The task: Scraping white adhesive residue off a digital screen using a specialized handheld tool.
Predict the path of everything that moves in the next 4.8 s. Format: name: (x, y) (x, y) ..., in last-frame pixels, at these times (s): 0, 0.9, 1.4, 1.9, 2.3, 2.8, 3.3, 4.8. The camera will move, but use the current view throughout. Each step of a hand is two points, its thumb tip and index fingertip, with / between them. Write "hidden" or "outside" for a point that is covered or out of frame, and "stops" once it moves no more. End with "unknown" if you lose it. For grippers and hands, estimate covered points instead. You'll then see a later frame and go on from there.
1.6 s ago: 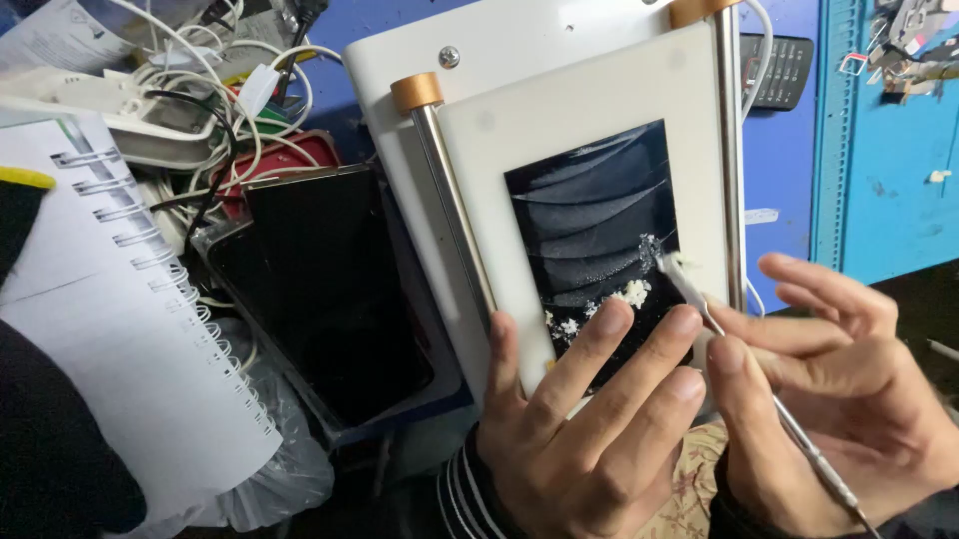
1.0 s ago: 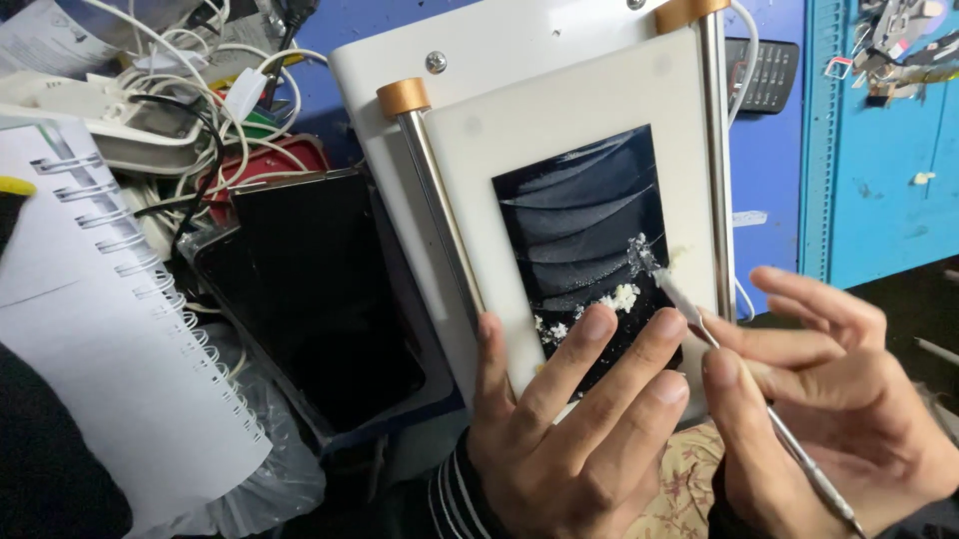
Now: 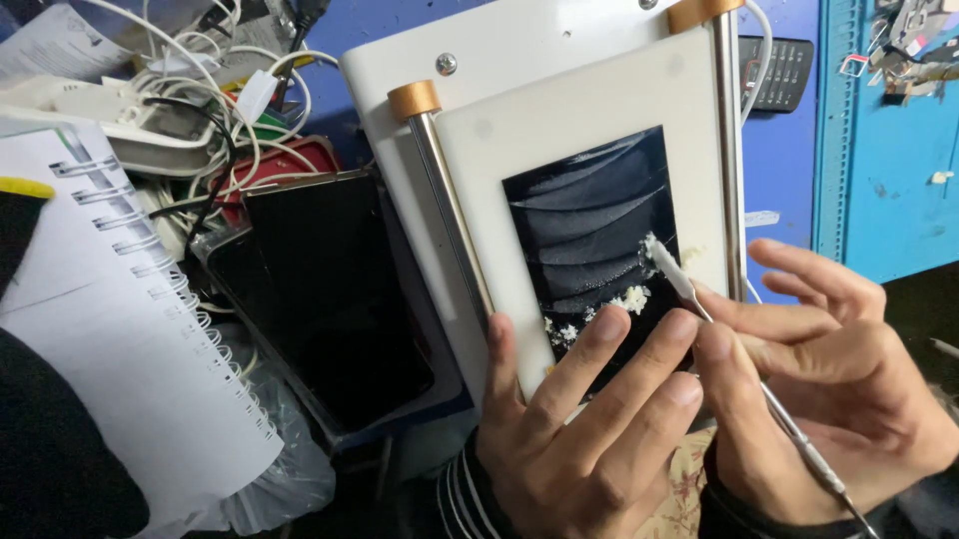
metal scraper tool with flat blade: (758, 380) (778, 402) (769, 388) (761, 378) (759, 393) (759, 363) (762, 382) (808, 395)
left hand: (705, 393)/(684, 388) (694, 384)/(680, 381) (697, 369)/(679, 348) (716, 381)/(717, 339) (704, 372)/(699, 348) (699, 366)/(695, 341) (718, 368)/(689, 339) (706, 347)/(701, 343)
right hand: (711, 332)/(757, 374) (726, 362)/(783, 404) (724, 343)/(768, 383) (712, 326)/(771, 383) (721, 360)/(767, 405) (710, 299)/(769, 358) (710, 326)/(758, 370) (766, 362)/(781, 383)

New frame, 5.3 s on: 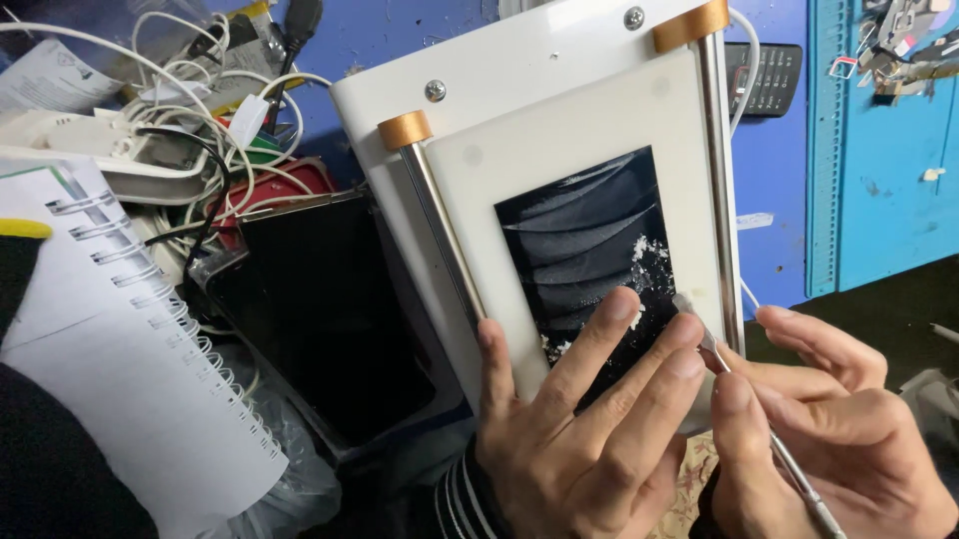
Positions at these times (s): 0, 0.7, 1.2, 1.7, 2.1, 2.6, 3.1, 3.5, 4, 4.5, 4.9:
metal scraper tool with flat blade: (766, 428) (755, 399) (756, 421) (757, 417) (764, 416) (763, 406) (764, 405) (758, 405) (758, 405) (746, 384) (760, 390)
left hand: (681, 384)/(686, 363) (682, 394)/(683, 361) (709, 392)/(683, 365) (693, 394)/(675, 357) (706, 383)/(683, 350) (709, 384)/(682, 337) (721, 359)/(700, 352) (725, 363)/(706, 344) (730, 346)/(713, 318) (714, 340)/(699, 300) (701, 349)/(691, 301)
right hand: (730, 391)/(782, 428) (714, 338)/(753, 385) (718, 370)/(756, 419) (715, 360)/(754, 415) (724, 374)/(761, 411) (729, 368)/(766, 400) (732, 360)/(773, 398) (717, 358)/(763, 401) (721, 356)/(756, 401) (711, 338)/(737, 368) (728, 333)/(757, 379)

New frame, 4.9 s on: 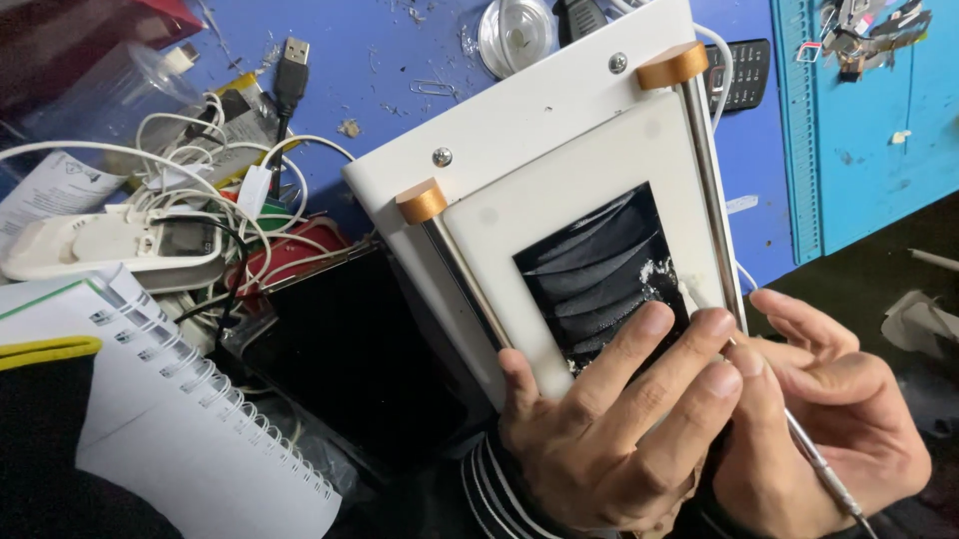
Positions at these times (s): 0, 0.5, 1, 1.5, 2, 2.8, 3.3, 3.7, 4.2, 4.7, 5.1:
metal scraper tool with flat blade: (781, 409) (781, 423) (775, 401) (779, 394) (778, 413) (777, 398) (845, 433) (806, 441) (817, 510) (924, 328) (870, 400)
left hand: (734, 401)/(726, 372) (746, 386)/(735, 387) (732, 421)/(715, 359) (714, 416)/(717, 347) (682, 416)/(734, 331) (682, 411)/(733, 306) (696, 449)/(760, 356) (665, 413)/(671, 417) (711, 479)/(682, 470) (682, 452)/(687, 489) (586, 185)/(586, 184)
right hand: (745, 356)/(777, 400) (744, 377)/(781, 421) (737, 353)/(770, 390) (742, 346)/(779, 380) (743, 371)/(783, 409) (745, 352)/(778, 388) (833, 405)/(859, 400) (768, 419)/(822, 427) (736, 514)/(776, 503) (941, 346)/(905, 308) (842, 388)/(858, 386)

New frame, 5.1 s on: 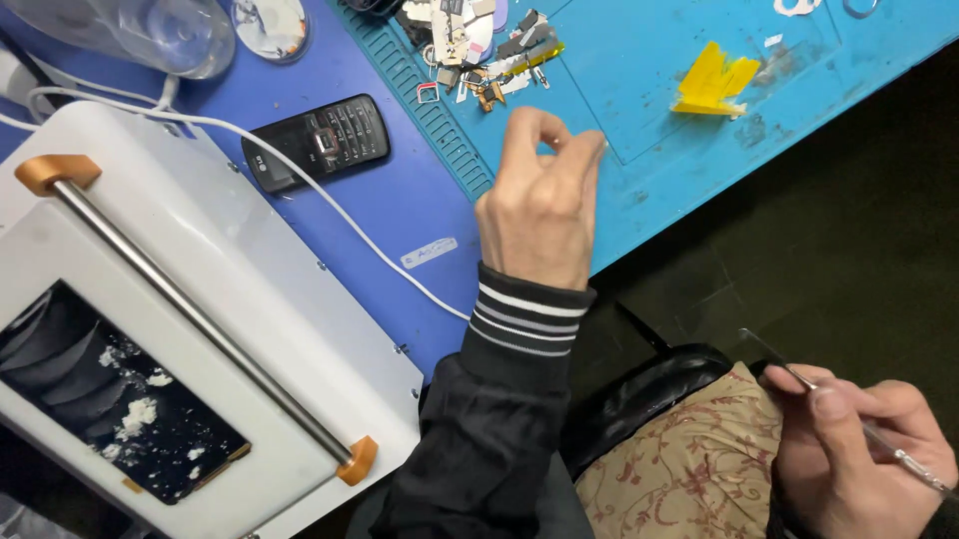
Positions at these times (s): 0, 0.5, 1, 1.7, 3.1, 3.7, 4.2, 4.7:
metal scraper tool with flat blade: (857, 421) (834, 397) (829, 396) (919, 361) (769, 415) (756, 416) (752, 425) (762, 425)
left hand: (590, 147)/(590, 143) (574, 157)/(599, 150) (593, 158)/(578, 146) (725, 513)/(719, 512) (689, 450)/(688, 457) (689, 443)/(689, 440) (688, 444)/(687, 431) (687, 445)/(688, 426)
right hand: (829, 407)/(846, 405) (783, 381)/(808, 373) (775, 376)/(804, 371) outside/(921, 349) (772, 415)/(722, 372) (717, 406)/(748, 403) (718, 419)/(762, 419) (724, 417)/(766, 420)

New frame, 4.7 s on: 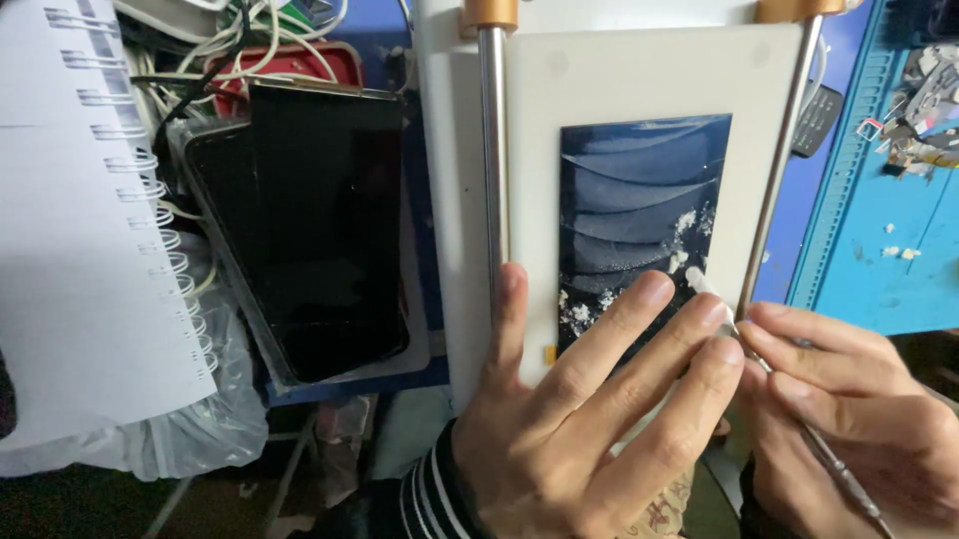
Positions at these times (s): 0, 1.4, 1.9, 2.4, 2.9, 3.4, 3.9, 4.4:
metal scraper tool with flat blade: (788, 404) (809, 398) (803, 392) (795, 392) (784, 383) (777, 396) (778, 406) (771, 406)
left hand: (714, 387)/(731, 345) (726, 387)/(735, 345) (728, 393)/(740, 354) (726, 391)/(740, 349) (725, 384)/(740, 347) (724, 391)/(743, 351) (730, 399)/(733, 368) (723, 386)/(728, 379)
right hand: (738, 396)/(798, 394) (759, 383)/(817, 389) (749, 379)/(813, 385) (737, 353)/(790, 369) (735, 343)/(783, 361) (726, 368)/(783, 372) (742, 401)/(789, 406) (723, 399)/(779, 402)

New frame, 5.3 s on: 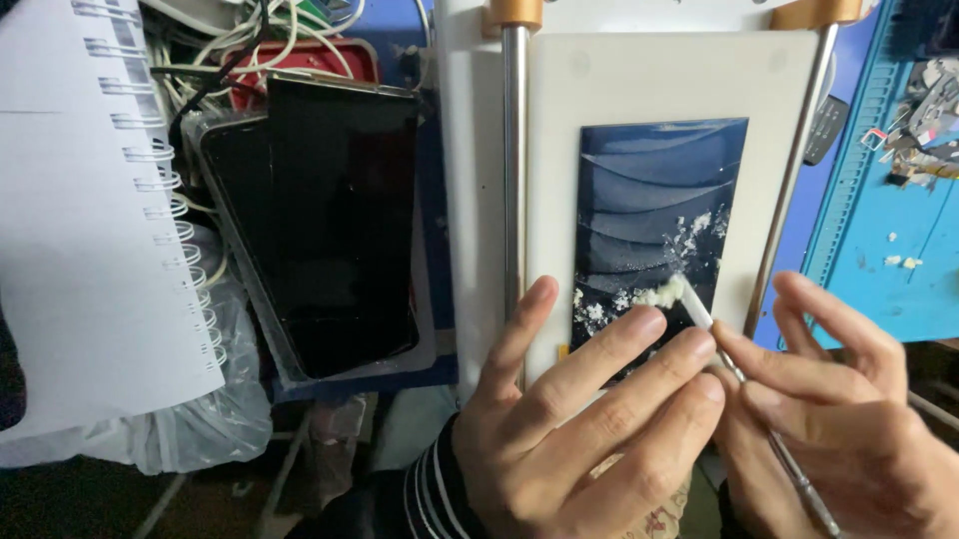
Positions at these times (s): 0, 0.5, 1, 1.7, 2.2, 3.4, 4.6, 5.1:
metal scraper tool with flat blade: (761, 416) (767, 421) (764, 411) (749, 395) (770, 417) (756, 396) (764, 425) (779, 412)
left hand: (711, 395)/(708, 391) (710, 407)/(707, 389) (703, 394)/(707, 381) (708, 390)/(712, 380) (711, 401)/(714, 392) (713, 393)/(720, 381) (723, 395)/(724, 388) (728, 392)/(731, 384)
right hand: (710, 400)/(777, 404) (710, 419)/(779, 416) (705, 412)/(773, 385) (697, 394)/(740, 384) (724, 411)/(768, 403) (702, 392)/(751, 378) (717, 417)/(790, 410) (719, 406)/(788, 401)

